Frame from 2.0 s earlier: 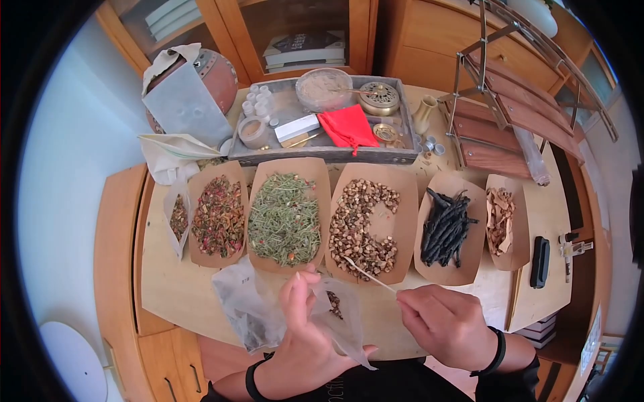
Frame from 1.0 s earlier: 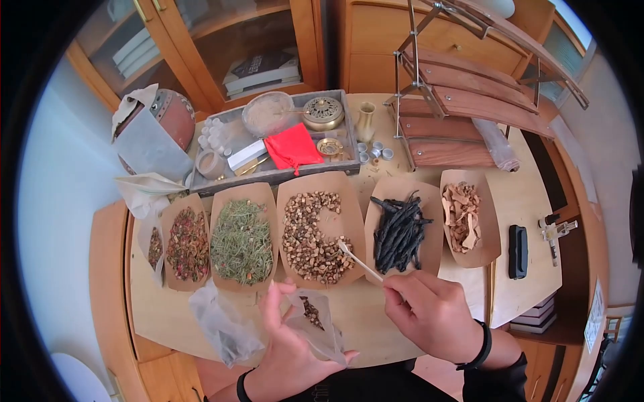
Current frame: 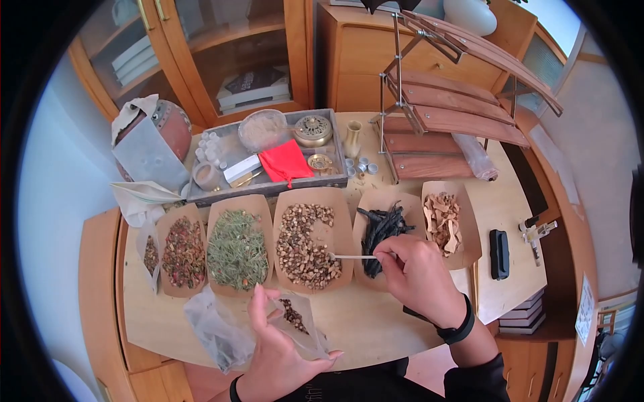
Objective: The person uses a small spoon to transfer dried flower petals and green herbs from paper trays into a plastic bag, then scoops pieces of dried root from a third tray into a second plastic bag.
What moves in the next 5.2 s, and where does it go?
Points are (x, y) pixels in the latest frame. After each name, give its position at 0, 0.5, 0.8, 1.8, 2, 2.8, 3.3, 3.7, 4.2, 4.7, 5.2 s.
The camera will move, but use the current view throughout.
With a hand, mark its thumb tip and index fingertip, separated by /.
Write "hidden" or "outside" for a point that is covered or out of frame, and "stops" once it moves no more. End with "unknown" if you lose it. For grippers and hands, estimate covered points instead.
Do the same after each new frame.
small white long-handled spoon: (354, 257) (345, 263) (343, 265) (340, 261) (334, 259) (330, 305) (346, 253) (339, 256) (346, 276) (358, 246) (333, 263)
right hand: (387, 255)/(385, 255) (375, 258)/(372, 261) (372, 261)/(369, 264) (365, 255)/(360, 258) (366, 254)/(362, 257) (386, 297)/(382, 292) (382, 244)/(377, 246) (367, 250)/(363, 252) (387, 261)/(382, 263) (402, 246)/(396, 249) (362, 253)/(359, 256)

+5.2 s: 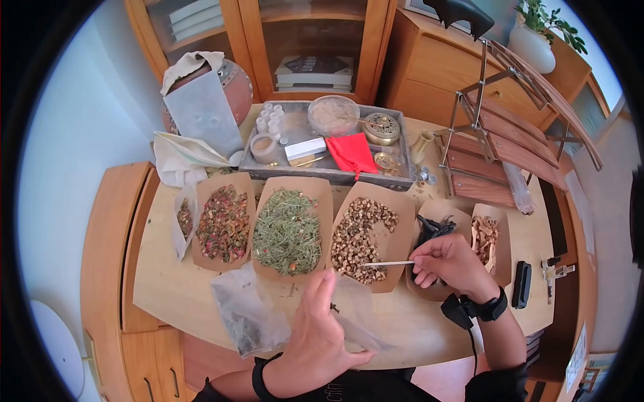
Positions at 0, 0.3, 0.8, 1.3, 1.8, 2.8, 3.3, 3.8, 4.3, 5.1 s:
small white long-handled spoon: (387, 263) (389, 259) (398, 308) (408, 241) (384, 254) (415, 249) (385, 263) (393, 265) (401, 277) (385, 268)
translucent sachet bag with dried root pieces: (351, 313) (352, 313) (350, 315) (349, 313) (351, 312) (338, 316) stops
left hand: (371, 348)/(328, 273) (373, 349)/(328, 275) (372, 351)/(316, 271) (371, 350)/(323, 273) (372, 352)/(320, 270) (365, 358)/(316, 274) (361, 358)/(314, 276) (362, 357)/(310, 273) (359, 358)/(306, 271) (362, 355)/(315, 271)
right hand: (418, 259)/(413, 261) (420, 256)/(415, 258) (450, 299)/(443, 294) (445, 239)/(438, 240) (413, 249)/(408, 252) (457, 255)/(450, 255) (412, 261)/(406, 262) (434, 261)/(428, 262) (457, 278)/(450, 275) (415, 269)/(409, 270)

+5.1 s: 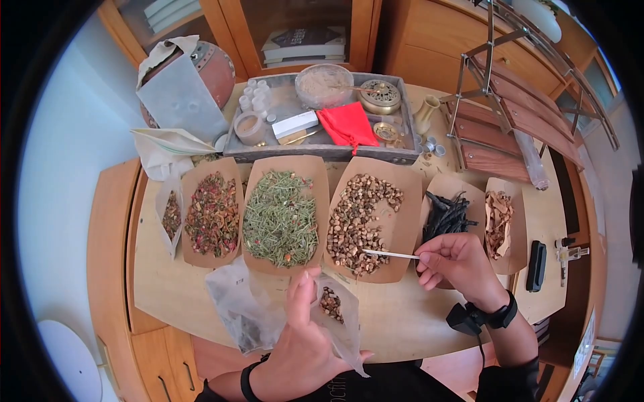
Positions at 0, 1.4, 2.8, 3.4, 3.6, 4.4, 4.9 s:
small white long-handled spoon: (390, 254) (413, 239) (423, 263) (413, 266) (418, 267) (394, 257) (409, 248)
left hand: (366, 353)/(304, 271) (361, 354)/(292, 265) (361, 353)/(284, 264) (360, 357)/(286, 276) (361, 359)/(289, 276) (360, 361)/(290, 280) (363, 362)/(295, 278)
right hand: (424, 255)/(417, 256) (450, 245)/(445, 244) (477, 289)/(472, 282) (456, 291)/(450, 277) (464, 291)/(457, 275) (438, 283)/(434, 268) (441, 255)/(436, 254)

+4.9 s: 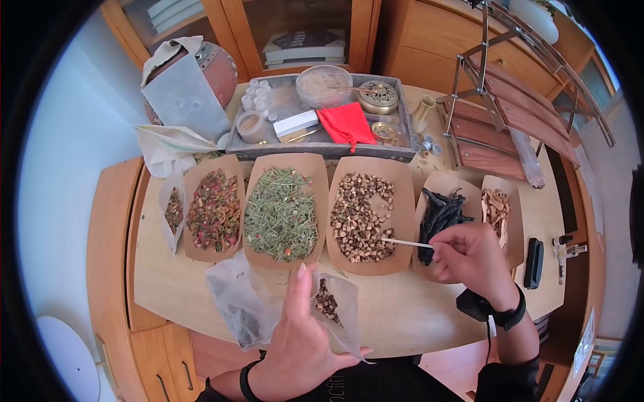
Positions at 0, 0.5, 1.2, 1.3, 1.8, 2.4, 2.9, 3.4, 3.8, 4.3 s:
small white long-handled spoon: (406, 242) (393, 240) (419, 244) (425, 220) (387, 233) (401, 277) (412, 233) (391, 240) (405, 262) (414, 231)
left hand: (361, 355)/(294, 266) (363, 348)/(298, 257) (367, 340)/(307, 257) (366, 342)/(304, 260) (363, 342)/(300, 255) (367, 341)/(298, 251) (364, 344)/(292, 254) (363, 344)/(295, 253) (365, 342)/(299, 251) (362, 346)/(295, 255)
right hand: (437, 249)/(432, 248) (429, 242)/(421, 242) (473, 259)/(465, 254) (465, 236)/(458, 233) (418, 233)/(412, 235) (457, 273)/(449, 269) (451, 240)/(445, 238) (424, 241)/(417, 241) (457, 258)/(449, 256) (450, 239)/(446, 237)

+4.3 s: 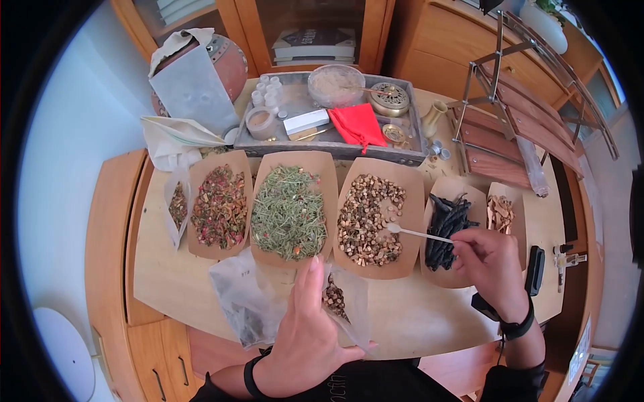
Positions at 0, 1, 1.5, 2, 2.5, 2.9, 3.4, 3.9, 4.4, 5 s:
small white long-handled spoon: (423, 235) (412, 281) (432, 234) (395, 253) (413, 250) (419, 262) (390, 248) (400, 241) (398, 286) (392, 239)
right hand: (458, 244)/(453, 242) (464, 279)/(458, 275) (473, 248)/(468, 245) (427, 255)/(420, 255) (454, 255)/(446, 254) (475, 274)/(467, 269) (426, 250)/(418, 250) (438, 244)/(431, 245) (464, 289)/(457, 283) (425, 243)/(418, 244)

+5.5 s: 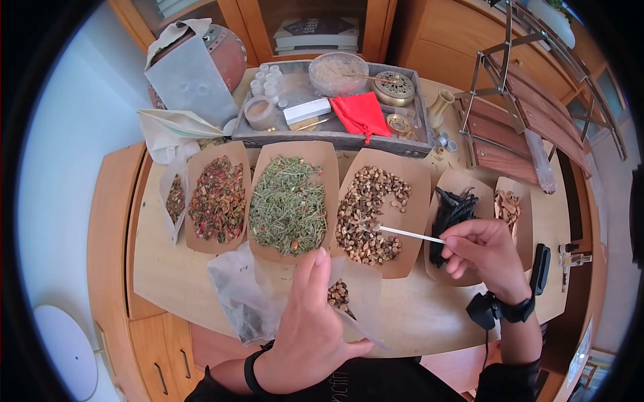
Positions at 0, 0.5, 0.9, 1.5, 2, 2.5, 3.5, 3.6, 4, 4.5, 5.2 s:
small white long-handled spoon: (409, 234) (420, 264) (410, 233) (411, 236) (411, 271) (393, 233) (408, 271) (421, 238) (405, 248) (399, 242) (434, 229)
translucent sachet bag with dried root pieces: (348, 298) (348, 298) (343, 299) (347, 299) (347, 298) (344, 298) (341, 299) (337, 302) (332, 303) (343, 300) (344, 301)
left hand: (372, 342)/(311, 248) (372, 343)/(307, 247) (370, 345)/(303, 249) (371, 343)/(316, 250) (369, 343)/(310, 251) (366, 346)/(311, 252) (367, 343)/(300, 247) (363, 345)/(296, 252) (361, 346)/(289, 255) (366, 343)/(310, 251) (367, 339)/(305, 251)
right hand: (450, 240)/(441, 238) (475, 277)/(469, 270) (450, 240)/(443, 237) (447, 241)/(438, 240) (476, 284)/(469, 278) (433, 237)/(426, 237) (472, 283)/(465, 278) (477, 259)/(470, 256) (439, 250)/(434, 250) (439, 246)/(431, 247) (478, 248)/(471, 243)

